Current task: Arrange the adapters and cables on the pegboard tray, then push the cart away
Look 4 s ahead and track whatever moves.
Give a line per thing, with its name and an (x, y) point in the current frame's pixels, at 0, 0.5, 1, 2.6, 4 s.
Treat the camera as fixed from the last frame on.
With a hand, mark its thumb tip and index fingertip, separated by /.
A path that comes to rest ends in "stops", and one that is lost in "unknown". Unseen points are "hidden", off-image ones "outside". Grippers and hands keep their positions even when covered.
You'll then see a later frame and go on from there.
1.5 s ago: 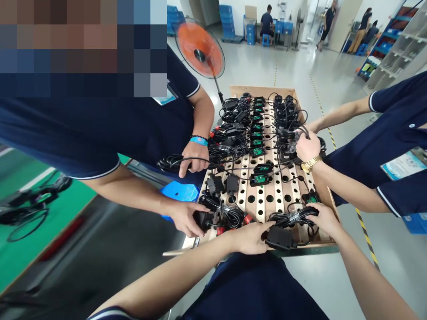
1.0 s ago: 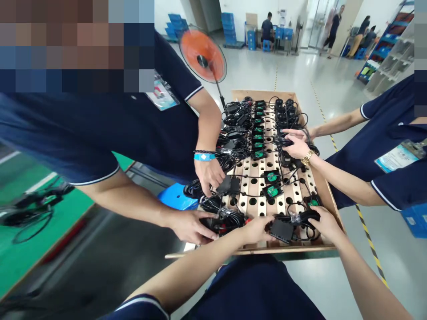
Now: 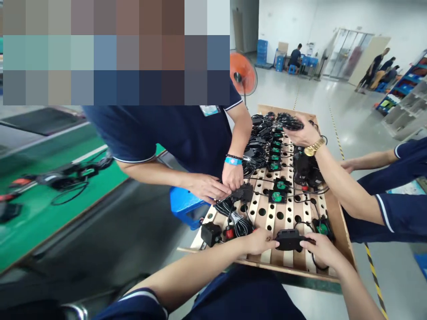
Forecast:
black adapter with coiled cable: (290, 240) (262, 240) (238, 240) (257, 234) (257, 234)
black plug with red connector: (212, 234) (212, 234) (196, 236) (193, 233) (190, 230)
left hand: (278, 244)/(269, 246) (233, 266)/(235, 253) (186, 267)/(193, 258) (202, 247)/(207, 244) (205, 234)/(209, 236)

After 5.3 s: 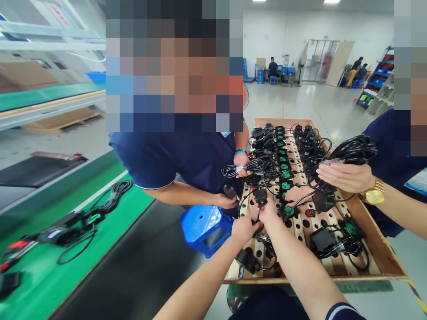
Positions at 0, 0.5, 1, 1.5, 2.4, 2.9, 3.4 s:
tied black cable bundle with small adapter: (259, 222) (262, 227) (270, 237) stops
left hand: (260, 222)/(251, 214) (253, 212)/(255, 210) (259, 227)/(260, 220) (255, 263)/(254, 252) (268, 272)/(270, 269) (267, 277)/(270, 273) (257, 271)/(255, 264)

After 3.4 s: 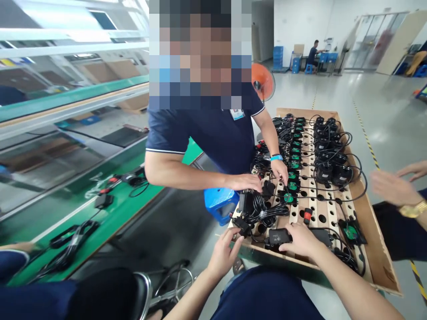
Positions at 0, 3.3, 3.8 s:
left hand: (241, 237)/(240, 232) (226, 232)/(227, 228) (226, 233)/(227, 229)
right hand: (280, 249)/(286, 235) (383, 258)/(380, 251) (331, 251)/(328, 233)

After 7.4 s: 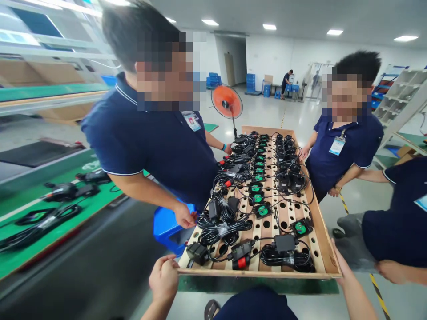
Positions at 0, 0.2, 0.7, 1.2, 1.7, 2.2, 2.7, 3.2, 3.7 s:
left hand: (171, 264)/(174, 259) (173, 264)/(175, 260) (171, 263)/(173, 259) (165, 268)/(171, 263) (164, 273)/(171, 268) (158, 275)/(167, 270) (151, 273)/(162, 268) (158, 267)/(166, 263) (151, 267)/(160, 263)
right hand: (329, 240)/(315, 245) (331, 239)/(315, 245) (319, 240)/(318, 241) (321, 243)/(321, 247) (323, 245)/(324, 250) unknown

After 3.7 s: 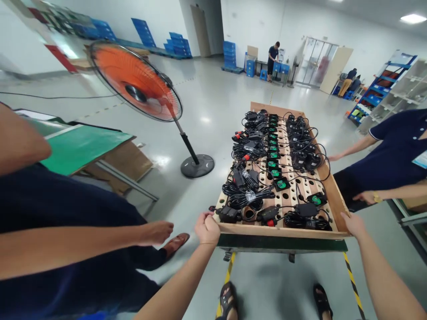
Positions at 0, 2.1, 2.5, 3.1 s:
cart with wooden pegboard tray: (278, 165) (278, 165) (278, 165) (263, 139)
tied black cable bundle with small adapter: (250, 196) (250, 196) (250, 196) (265, 179)
left hand: (210, 217)/(213, 216) (155, 155)/(153, 158) (201, 175)/(207, 178) (240, 164)/(241, 165)
right hand: (342, 213)/(344, 216) (232, 196)/(241, 203) (247, 191)/(253, 194) (273, 187)/(280, 186)

